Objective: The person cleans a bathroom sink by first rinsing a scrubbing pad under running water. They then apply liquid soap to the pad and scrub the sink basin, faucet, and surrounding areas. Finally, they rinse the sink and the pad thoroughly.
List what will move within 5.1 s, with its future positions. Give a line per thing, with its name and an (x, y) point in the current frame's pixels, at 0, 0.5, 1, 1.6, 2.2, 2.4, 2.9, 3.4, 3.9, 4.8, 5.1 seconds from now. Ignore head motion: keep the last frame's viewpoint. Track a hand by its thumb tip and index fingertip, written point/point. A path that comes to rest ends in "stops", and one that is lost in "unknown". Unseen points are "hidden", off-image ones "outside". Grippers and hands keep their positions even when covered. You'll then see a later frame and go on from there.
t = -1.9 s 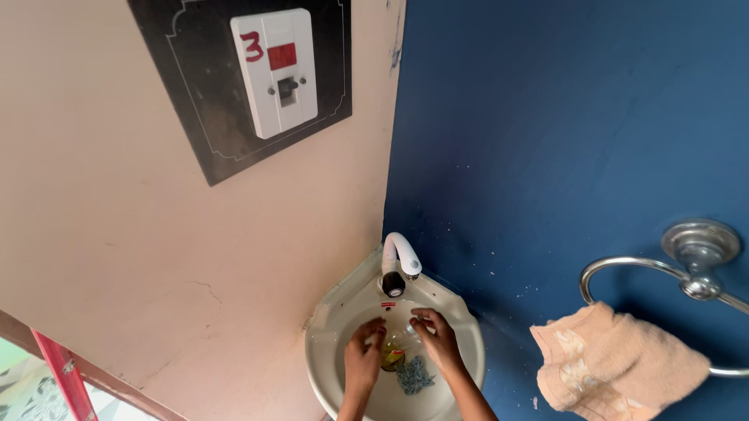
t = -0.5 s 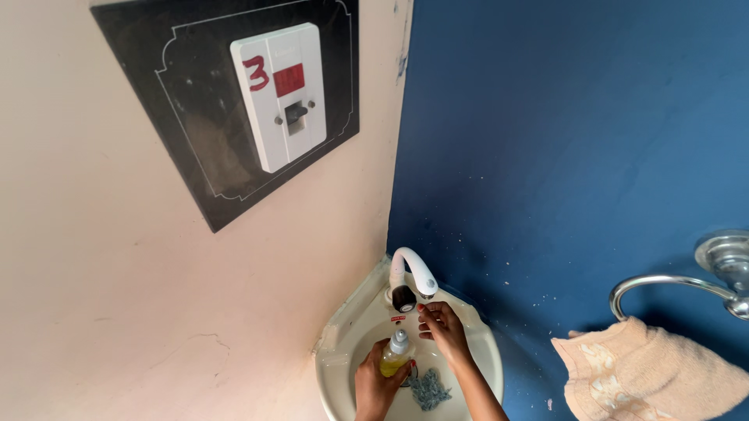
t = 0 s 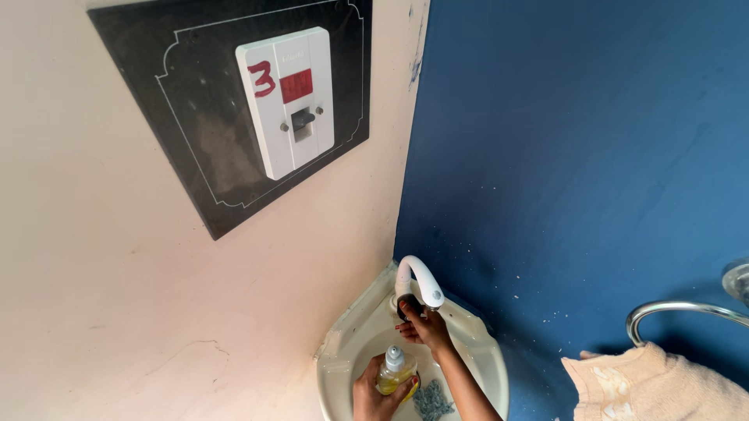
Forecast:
clear bottle of yellow liquid soap: (396, 373) (396, 368) (393, 370) (391, 371) (394, 364) (397, 361) (398, 357) (397, 356) (396, 357) (399, 352) (410, 343)
black faucet knob: (410, 306) (411, 301) (412, 299) (412, 299) (412, 299) (412, 299) (412, 299) (412, 299) (412, 291) stops
left hand: (411, 381)/(391, 356) (413, 375)/(391, 350) (411, 375)/(389, 354) (408, 375)/(386, 355) (409, 368)/(388, 348) (414, 365)/(392, 344) (415, 361)/(393, 342) (415, 361)/(392, 341) (414, 363)/(393, 344) (414, 359)/(393, 337) (427, 349)/(405, 328)
right hand: (403, 306)/(407, 313) (398, 309)/(406, 304) (404, 320)/(406, 318) (412, 328)/(405, 328) (410, 322)/(405, 326) (412, 324)/(404, 322) (413, 321)/(407, 323) (415, 323)/(407, 323) (416, 284)/(410, 297) (416, 322)/(408, 320) (423, 315)/(418, 312)

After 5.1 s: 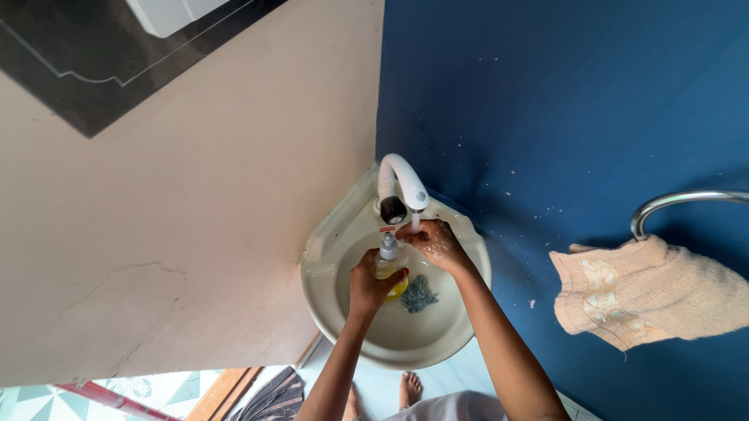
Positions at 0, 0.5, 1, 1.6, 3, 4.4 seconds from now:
clear bottle of yellow liquid soap: (390, 267) (390, 289) (385, 272) (383, 274) (363, 305) (369, 305)
blue-grey scrubbing pad: (418, 294) (418, 294) (418, 294) (418, 294) (395, 245) (394, 233)
left hand: (407, 273)/(384, 252) (407, 295)/(390, 269) (394, 291)/(385, 261) (392, 292)/(387, 264) (379, 315)/(364, 281) (387, 316)/(375, 287)
right hand: (405, 239)/(399, 236) (412, 250)/(400, 246) (401, 251)/(394, 243) (397, 252)/(400, 246) (401, 245)/(390, 240) (393, 213)/(405, 221)

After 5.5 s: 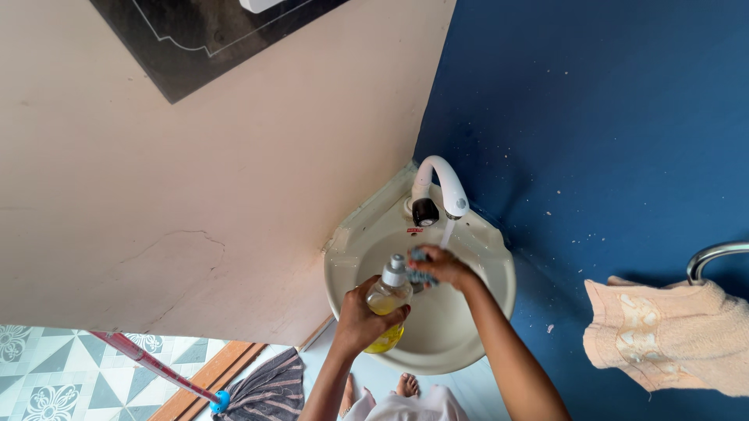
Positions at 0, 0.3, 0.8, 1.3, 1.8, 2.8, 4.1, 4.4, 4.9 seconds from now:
clear bottle of yellow liquid soap: (387, 301) (400, 304) (392, 301) (392, 301) (387, 298) (394, 293) (390, 280) stops
blue-grey scrubbing pad: (419, 268) (411, 264) (408, 278) (399, 276) (397, 273) (405, 267) (403, 262) (394, 260) (397, 261)
left hand: (405, 312)/(393, 286) (414, 313)/(407, 280) (413, 310)/(403, 291) (414, 311)/(403, 294) (408, 310)/(397, 293) (416, 300)/(403, 281) (409, 289)/(395, 266) stops
right hand: (410, 259)/(409, 255) (405, 266)/(402, 260) (444, 232)/(433, 223) (453, 216)/(444, 201) (493, 205)/(490, 204) (451, 228)/(440, 225) (435, 244)/(428, 241) (475, 213)/(474, 212) (412, 155)/(409, 155)

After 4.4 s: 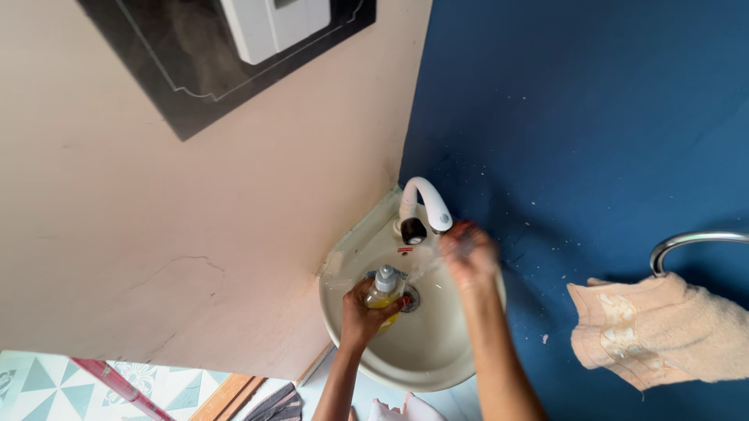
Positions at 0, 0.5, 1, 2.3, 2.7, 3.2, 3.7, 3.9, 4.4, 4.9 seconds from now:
clear bottle of yellow liquid soap: (383, 296) (383, 296) (380, 290) (372, 293) (373, 293) (367, 299) (359, 301) (349, 301) (327, 301) (316, 300)
blue-grey scrubbing pad: (391, 275) (394, 275) (389, 269) (381, 266) (381, 268) (375, 273) (365, 274) (355, 274) (333, 274) (321, 272)
left hand: (403, 303)/(389, 283) (403, 303)/(389, 283) (398, 297)/(385, 277) (394, 297)/(381, 275) (394, 298)/(379, 280) (390, 304)/(375, 284) (380, 306)/(364, 286) (371, 306)/(356, 285) (352, 309)/(336, 285) (340, 310)/(324, 285)
right hand: (465, 225)/(464, 224) (403, 173)/(400, 174) (436, 251)/(427, 248) (438, 248)/(433, 243) (462, 250)/(453, 243) (454, 187)/(444, 185) (435, 231)/(428, 226) (424, 226)/(411, 219) (407, 249)/(396, 249) (375, 264)/(365, 269)

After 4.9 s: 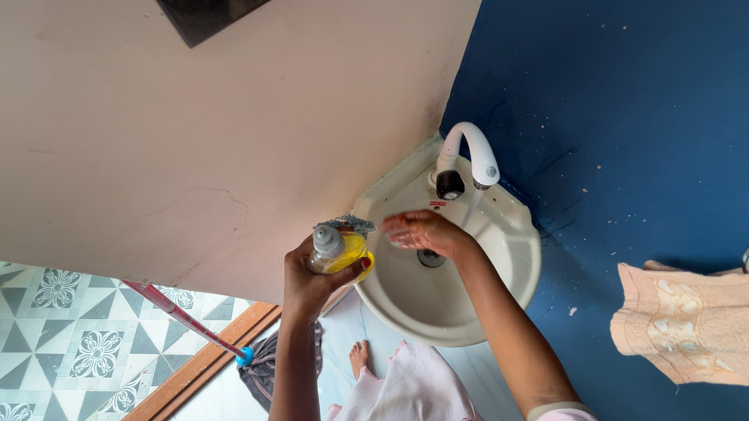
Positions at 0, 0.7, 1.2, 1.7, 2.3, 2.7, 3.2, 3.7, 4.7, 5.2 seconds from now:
clear bottle of yellow liquid soap: (341, 251) (341, 233) (335, 241) (343, 242) (361, 240) (360, 242) (374, 237) (379, 235) (381, 235) (376, 240)
blue-grey scrubbing pad: (349, 223) (343, 205) (338, 212) (348, 214) (368, 214) (370, 215) (385, 211) (392, 211) (394, 211) (388, 215)
left hand: (366, 264)/(351, 237) (371, 245)/(350, 214) (364, 254)/(342, 221) (371, 258)/(349, 222) (390, 257)/(370, 222) (387, 256)/(368, 224) (401, 254)/(383, 222) (405, 253)/(388, 220) (406, 251)/(389, 219) (403, 258)/(385, 222)
right hand: (403, 220)/(391, 224) (408, 213)/(397, 215) (424, 202)/(422, 204) (443, 193)/(443, 208) (437, 205)/(458, 221) (456, 293)/(466, 290) (446, 270)/(451, 279) (447, 202)/(461, 226) (458, 213)/(462, 208) (463, 194)/(458, 176)

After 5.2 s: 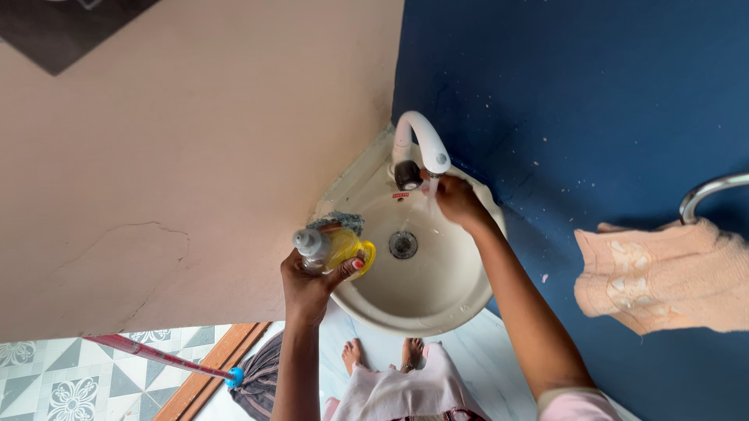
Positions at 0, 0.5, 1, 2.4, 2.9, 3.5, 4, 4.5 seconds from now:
clear bottle of yellow liquid soap: (331, 250) (327, 255) (331, 260) (338, 267) (339, 272) (340, 275) (346, 274) (362, 269)
blue-grey scrubbing pad: (339, 222) (334, 227) (336, 233) (341, 240) (342, 244) (343, 246) (350, 245) (369, 240)
left hand: (359, 263)/(339, 230) (354, 267)/(336, 238) (359, 274)/(339, 241) (364, 281)/(347, 249) (365, 284)/(347, 253) (366, 289)/(349, 255) (372, 290)/(354, 255) (387, 287)/(374, 253)
right hand: (421, 188)/(414, 171) (414, 191)/(409, 187) (428, 188)/(422, 166) (418, 174)/(399, 192) (398, 187)/(404, 193) (422, 191)/(402, 200) (402, 183)/(408, 187) (398, 190)/(397, 199)

